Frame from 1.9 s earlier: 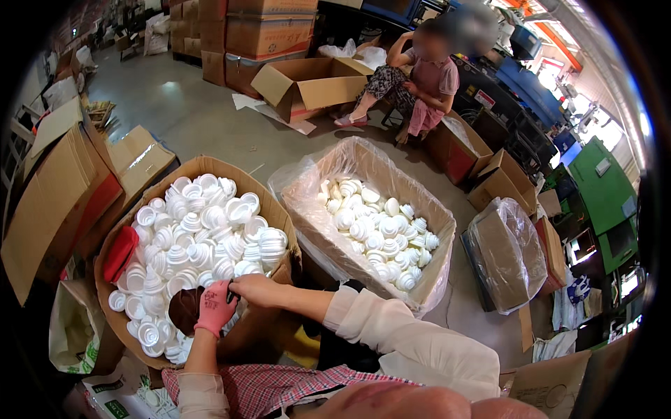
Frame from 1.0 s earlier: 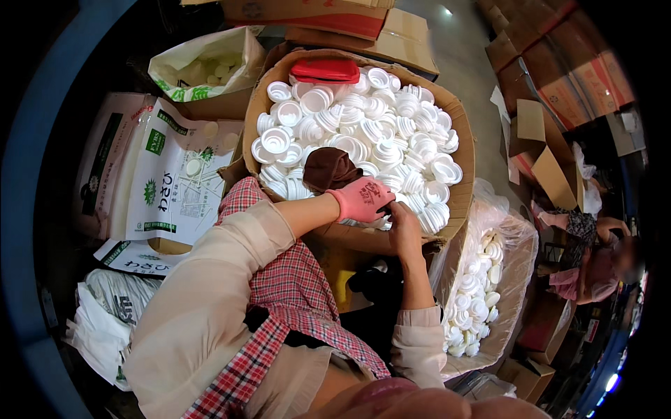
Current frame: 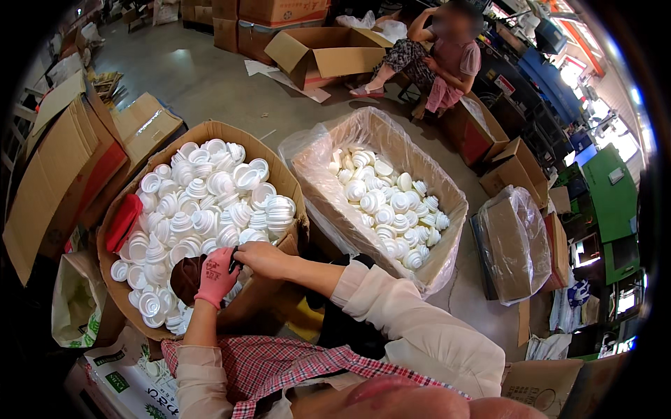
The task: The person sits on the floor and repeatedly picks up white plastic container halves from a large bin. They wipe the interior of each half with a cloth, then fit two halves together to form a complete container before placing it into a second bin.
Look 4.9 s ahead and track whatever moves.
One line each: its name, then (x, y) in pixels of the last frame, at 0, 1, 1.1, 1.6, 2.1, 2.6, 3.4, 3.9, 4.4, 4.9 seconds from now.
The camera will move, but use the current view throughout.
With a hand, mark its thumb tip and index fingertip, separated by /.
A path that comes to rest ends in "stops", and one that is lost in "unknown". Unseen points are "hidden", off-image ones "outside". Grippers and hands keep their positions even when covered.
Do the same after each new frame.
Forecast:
right hand: (249, 266)/(241, 260) (247, 263)/(240, 260) (247, 263)/(240, 261) (245, 265)/(239, 261) (241, 268)/(238, 265) (232, 274)/(233, 268) (233, 270)/(231, 263) (238, 263)/(232, 257) (242, 262)/(231, 254) (236, 260)/(232, 255)

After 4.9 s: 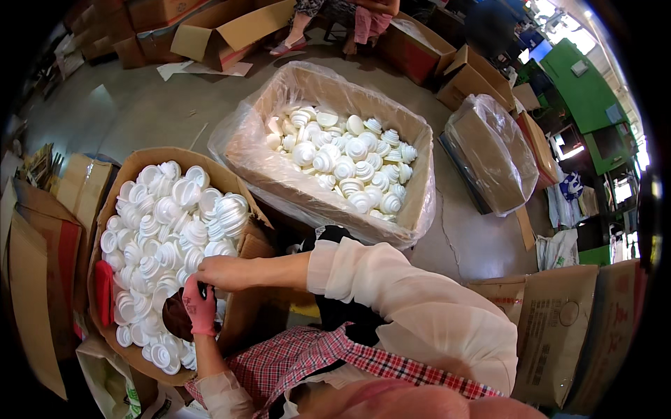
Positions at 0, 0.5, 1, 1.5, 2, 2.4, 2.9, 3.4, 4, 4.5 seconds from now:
left hand: (210, 285)/(202, 277) (215, 283)/(207, 277) (213, 283)/(206, 277) (213, 284)/(206, 278) (215, 283)/(207, 275) (212, 290)/(204, 281) (205, 296)/(190, 290) (197, 398)/(196, 402) (188, 381)/(181, 381) (186, 375)/(183, 376)
right hand: (209, 284)/(204, 280) (218, 279)/(210, 278) (216, 281)/(209, 279) (214, 280)/(208, 278) (215, 280)/(208, 277) (216, 282)/(201, 279) (224, 284)/(224, 277) (221, 309)/(227, 306) (223, 316)/(231, 311) (225, 316)/(231, 311)

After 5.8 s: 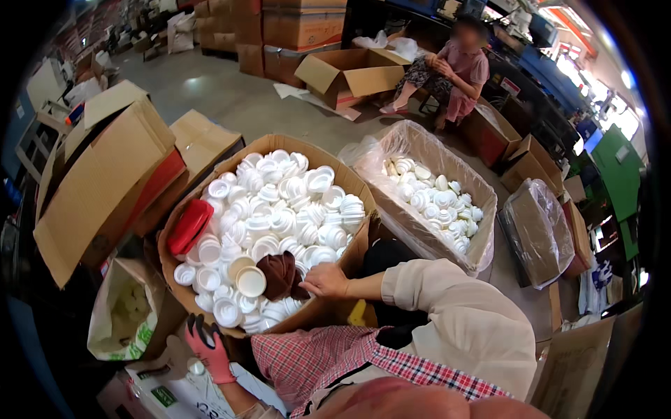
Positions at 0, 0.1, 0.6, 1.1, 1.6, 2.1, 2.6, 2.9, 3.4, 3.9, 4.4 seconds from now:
brown cloth: (279, 275) (279, 275) (279, 275) (279, 275) (279, 275) (277, 271) (285, 269) (271, 275) (285, 223) (298, 247) (297, 248)
cream shallow container half: (196, 366) (196, 366) (196, 366) (201, 357) (198, 329) (198, 276) (222, 238) (263, 237) (250, 235) (274, 231) (270, 232)
left hand: (216, 330)/(199, 318) (204, 354)/(194, 347) (207, 379)/(201, 383) (195, 356)/(192, 356) (183, 347)/(181, 349) (208, 296)/(198, 286) (233, 243)/(222, 239) (260, 249)/(242, 225) (259, 250)/(255, 238) (248, 231)/(268, 214) (280, 231)/(270, 215)
right hand: (303, 285)/(313, 285) (305, 286)/(315, 285) (318, 272)/(331, 274) (324, 273)/(337, 275) (319, 283)/(329, 282) (297, 286)/(289, 266) (288, 267)/(278, 261) (279, 284)/(264, 271) (289, 225)/(278, 218) (291, 253)/(281, 245) (294, 257)/(291, 252)

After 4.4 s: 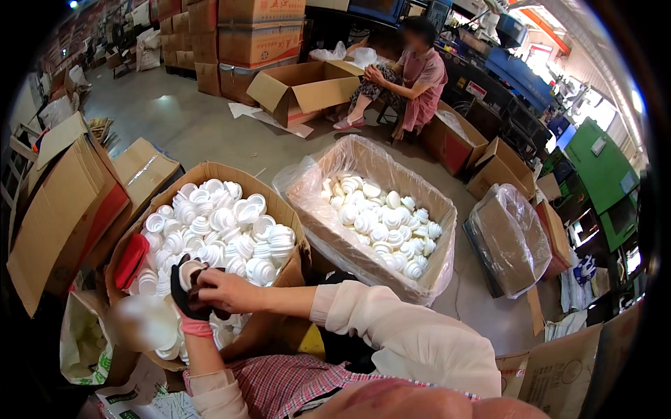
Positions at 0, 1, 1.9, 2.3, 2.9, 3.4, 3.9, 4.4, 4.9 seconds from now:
brown cloth: (208, 296) (242, 275) (216, 276) (216, 304) (246, 275) (206, 283) (205, 305) (221, 278) (239, 287)
cream shallow container half: (192, 275) (215, 256) hidden hidden hidden hidden hidden hidden hidden
cream shallow container half: (175, 307) (175, 307) (193, 280) (199, 273) (209, 284) stops
cream shallow container half: (187, 326) (187, 326) (187, 326) (187, 326) (187, 326) (187, 326) (187, 326) (187, 326) (189, 310)
cream shallow container half: hidden (157, 315) (157, 315) (157, 315) (171, 305) (183, 296) (198, 281) (208, 287) (210, 259)
left hand: (199, 275)/(191, 259) (216, 256)/(202, 243) (188, 283)/(183, 276) (176, 275)/(198, 257) (167, 292)/(147, 280) (178, 303)/(173, 295) (180, 289)/(193, 273) (219, 278)/(202, 266) (180, 297)/(166, 295)
right hand: (209, 304)/(204, 300) (237, 250)/(229, 244) (215, 269)/(208, 258) (211, 298)/(201, 292) (232, 247)/(231, 242) (208, 283)/(203, 269) (205, 307)/(196, 303) (210, 257)/(217, 254) (226, 265)/(231, 263)

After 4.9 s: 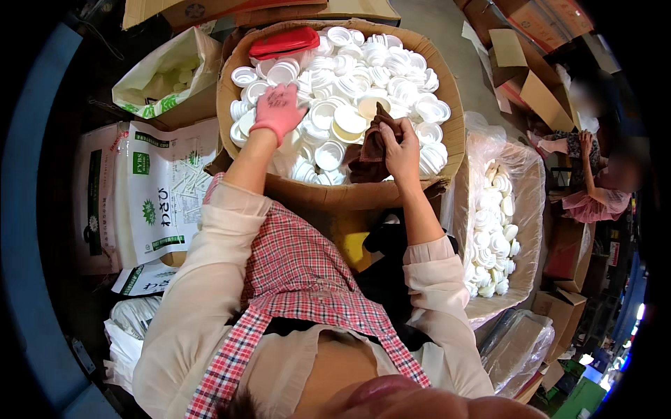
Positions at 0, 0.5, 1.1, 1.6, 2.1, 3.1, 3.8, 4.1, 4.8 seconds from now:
brown cloth: (370, 152) (341, 137) (357, 138) (358, 150) (349, 140) (328, 135) (366, 157) stops
cream shallow container half: (307, 125) (326, 113) (341, 124) (389, 108) stops
cream shallow container half: (254, 125) (254, 125) (254, 125) hidden hidden (339, 110) (331, 107) (356, 122) (338, 112)
left hand: (306, 106)/(293, 94) (333, 124)/(341, 107) (358, 137)/(354, 113) (291, 110)/(275, 83) (271, 93)/(269, 79) (337, 111)/(352, 102) (335, 110)/(343, 91) (364, 130)/(359, 94) (315, 81)/(357, 91)
right hand: (382, 125)/(386, 129) (345, 138)/(346, 125) (370, 104)/(377, 105) (365, 127)/(366, 124) (346, 125)/(352, 120) (327, 144)/(335, 136) (425, 146)/(433, 144) (416, 142)/(433, 141) (402, 134)/(403, 118)

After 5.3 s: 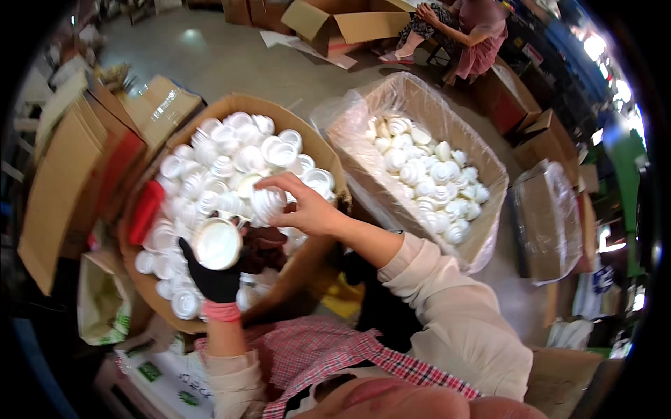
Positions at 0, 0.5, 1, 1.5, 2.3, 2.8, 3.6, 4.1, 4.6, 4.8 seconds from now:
cream shallow container half: (217, 244) (206, 254) (201, 257) (209, 253) (228, 244) (226, 245) (231, 230) (254, 223) (231, 222) (215, 233)
white ribbed container half: (268, 202) (261, 202) (253, 216) (250, 218) (233, 244) (230, 244) (233, 231) (256, 223) (231, 222) (215, 233)
left hand: (179, 242)/(213, 215) (188, 255)/(203, 222) (207, 257)/(196, 233) (203, 252)/(202, 226) (247, 252)/(218, 223) (244, 252)/(213, 223) (241, 243)/(224, 219) (257, 242)/(237, 224) (225, 232)/(229, 226) (217, 237)/(212, 226)
right hand: (272, 224)/(256, 189) (261, 210)/(252, 181) (269, 210)/(244, 189) (254, 212)/(244, 213) (248, 264)/(228, 227) (248, 262)/(225, 232) (226, 202)/(226, 194) (256, 183)/(257, 205) (247, 201)/(240, 205) (251, 237)/(248, 224)

